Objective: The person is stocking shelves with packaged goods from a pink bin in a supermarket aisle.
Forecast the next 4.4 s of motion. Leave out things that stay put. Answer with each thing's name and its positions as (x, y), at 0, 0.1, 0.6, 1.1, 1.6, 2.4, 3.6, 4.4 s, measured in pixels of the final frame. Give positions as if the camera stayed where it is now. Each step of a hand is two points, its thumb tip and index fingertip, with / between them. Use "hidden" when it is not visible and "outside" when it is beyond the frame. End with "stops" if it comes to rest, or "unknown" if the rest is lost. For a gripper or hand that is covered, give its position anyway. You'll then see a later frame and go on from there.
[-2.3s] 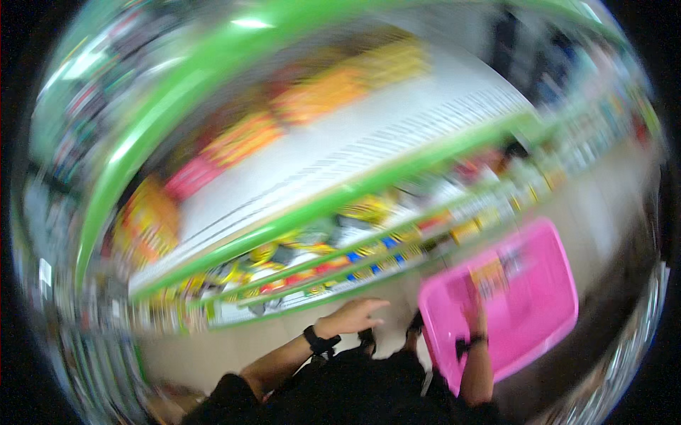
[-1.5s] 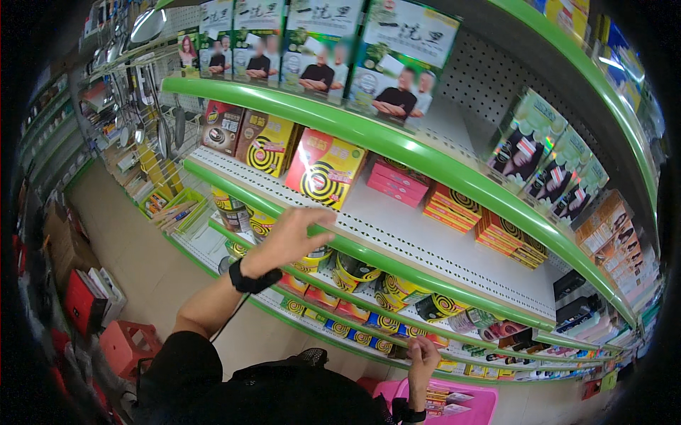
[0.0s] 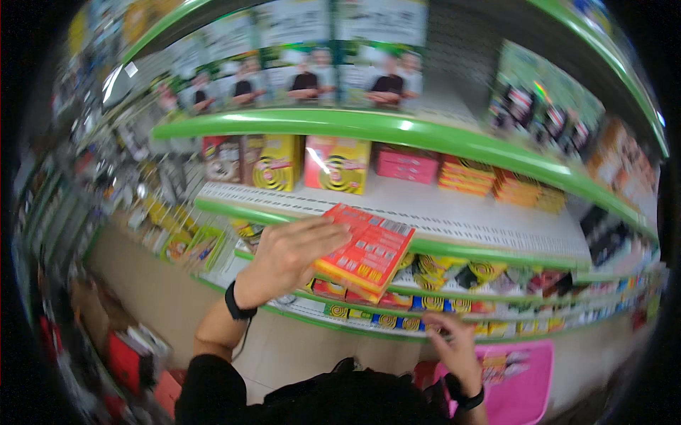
red and yellow mosquito coil box: (362, 251) (385, 277) (464, 345) (484, 364) (482, 381) (480, 371) (485, 375) (485, 375)
left hand: (316, 246)/(348, 230) (337, 268)/(373, 256) (432, 333)/(444, 338) (466, 359)/(473, 362) (464, 360)/(483, 351) (442, 350)/(452, 340) (422, 322)/(430, 311) (355, 213)/(352, 191)
right hand: (418, 340)/(419, 323) (442, 337)/(444, 321) (449, 358)/(456, 349) (453, 373)/(461, 373) (463, 382)/(454, 388) (469, 366)/(460, 369) (467, 351)/(462, 350) (401, 238)/(399, 201)

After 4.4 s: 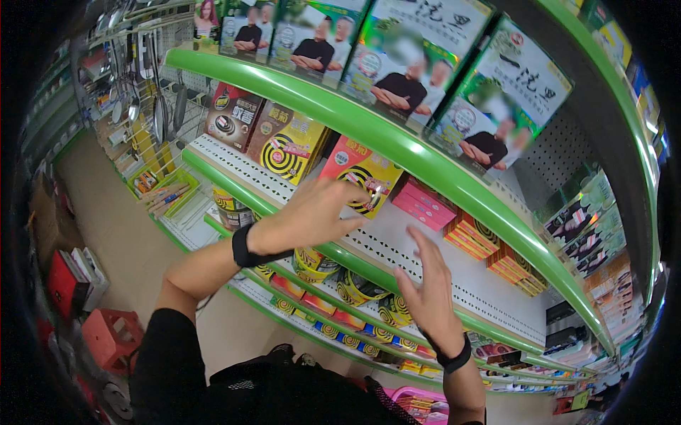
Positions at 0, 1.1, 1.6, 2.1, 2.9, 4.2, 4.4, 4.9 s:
red and yellow mosquito coil box: (362, 176) (344, 210) (409, 246) (448, 364) (406, 421) (392, 408) stops
left hand: (361, 226)/(366, 201) (323, 207)/(339, 197) (355, 244)/(392, 236) (427, 354)/(446, 356) (403, 355)/(416, 343) (374, 352)/(384, 339) (375, 354)/(384, 341) (370, 358)/(382, 346)
right hand: (401, 271)/(413, 232) (355, 229)/(365, 204) (385, 279)/(414, 251) (422, 375)/(450, 366) (398, 416)/(390, 421) (391, 405)/(385, 409) (388, 404)/(380, 411) (390, 398)/(381, 401)

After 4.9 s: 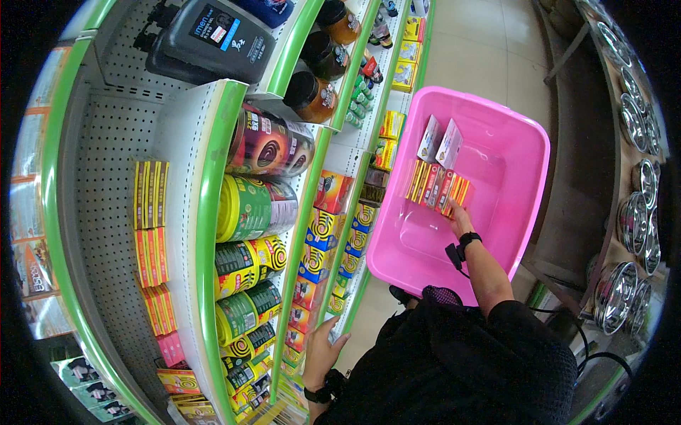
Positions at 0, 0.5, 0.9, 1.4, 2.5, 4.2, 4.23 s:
red and yellow mosquito coil box: (461, 194) (469, 183) (467, 191) stops
left hand: (348, 336)/(338, 318) (354, 327)/(343, 310) (335, 326)/(325, 311) (289, 375)/(280, 370) (242, 377)/(242, 381) stops
right hand: (450, 197)/(456, 199) (458, 185)/(460, 186) (461, 203)/(463, 198) (411, 232)/(412, 227) (237, 355)/(238, 355) (204, 368)/(180, 366) (203, 367)/(178, 364)

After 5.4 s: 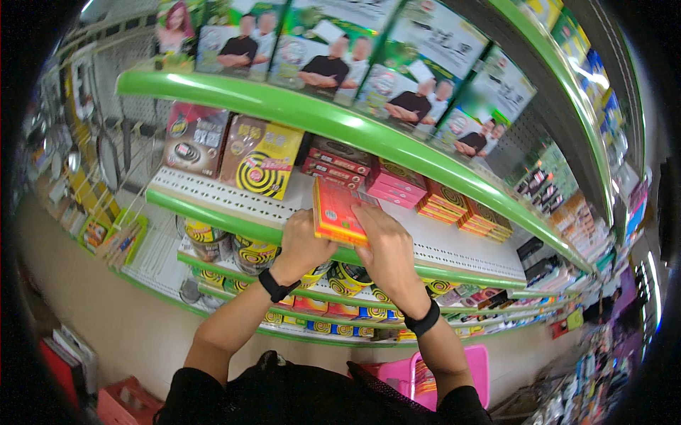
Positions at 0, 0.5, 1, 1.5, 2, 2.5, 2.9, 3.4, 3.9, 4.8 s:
red and yellow mosquito coil box: (344, 212) (453, 301) (452, 384) (441, 383) (429, 386) (433, 379) (438, 378) stops
left hand: (340, 227)/(333, 224) (315, 188)/(311, 188) (291, 154)/(281, 154) (289, 150)/(266, 134) (277, 148)/(276, 126) (261, 151)/(257, 127) (271, 142)/(258, 124) (257, 151)/(241, 150) (277, 176)/(264, 184) (235, 265)/(231, 257)
right hand: (362, 236)/(359, 204) (411, 341)/(420, 321) (434, 388)/(429, 390) (421, 382)/(412, 387) (407, 379)/(400, 384) (413, 382)/(404, 384) (414, 383)/(407, 386) (417, 382)/(406, 388) (414, 388)/(407, 393) (386, 314)/(383, 308)

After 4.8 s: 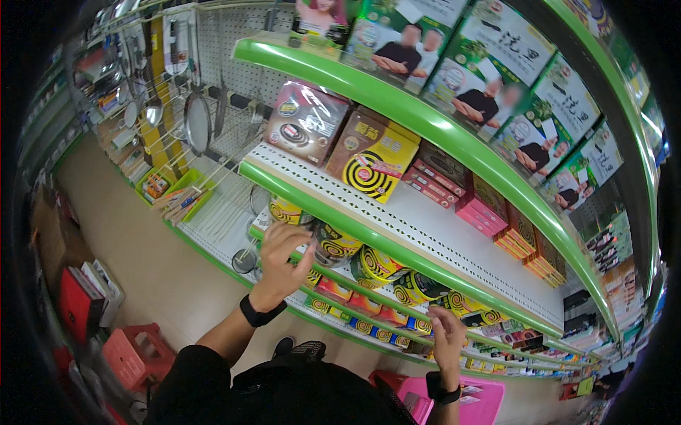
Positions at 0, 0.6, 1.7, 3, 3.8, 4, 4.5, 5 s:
brown and yellow mosquito coil box: (372, 156) (372, 156) (404, 213) (447, 378) (457, 369) stops
left hand: (317, 247)/(316, 239) (287, 311)/(286, 309) (287, 303)/(285, 302) (388, 346)/(395, 336) (353, 347)/(360, 334) (354, 347)/(360, 334) (356, 346)/(363, 333) (366, 352)/(370, 337)
right hand: (437, 324)/(435, 317) (402, 189)/(410, 149) (384, 250)/(400, 219) (422, 372)/(416, 374) (409, 362)/(411, 359) (417, 360)/(412, 361) (423, 365)/(413, 367) (434, 383)/(429, 381)

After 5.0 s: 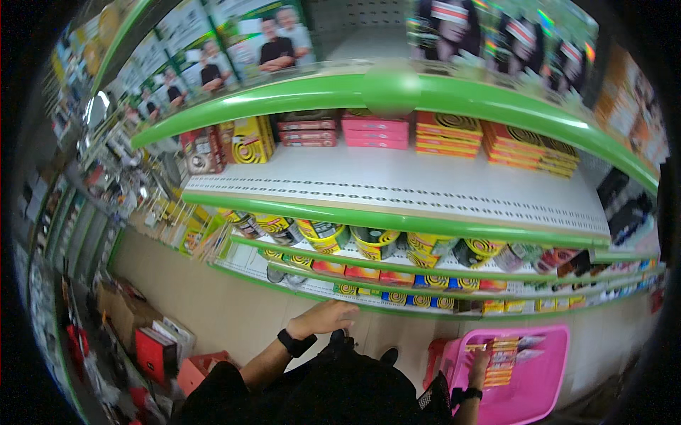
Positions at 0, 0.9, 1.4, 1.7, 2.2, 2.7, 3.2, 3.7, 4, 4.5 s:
brown and yellow mosquito coil box: (245, 141) (287, 124) (272, 123) (281, 160) (306, 243) (366, 287) (358, 315) (361, 310) (375, 304) (361, 306)
left hand: (355, 323)/(359, 308) (274, 130)/(280, 101) (262, 117)/(263, 99) (241, 140)/(239, 124) (270, 226)/(280, 211) (341, 279)/(360, 273) (354, 313)/(362, 307) (349, 311)/(363, 293) (352, 303)/(364, 280) (354, 307)/(361, 296)
right hand: (483, 349)/(480, 348) (443, 348)/(444, 345) (443, 337)/(446, 333) (440, 327)/(443, 324) (436, 313)/(439, 307) (432, 314)/(436, 306) (356, 328)/(369, 311) (369, 328)/(377, 325) (379, 323)/(389, 315) (363, 324)/(376, 308)

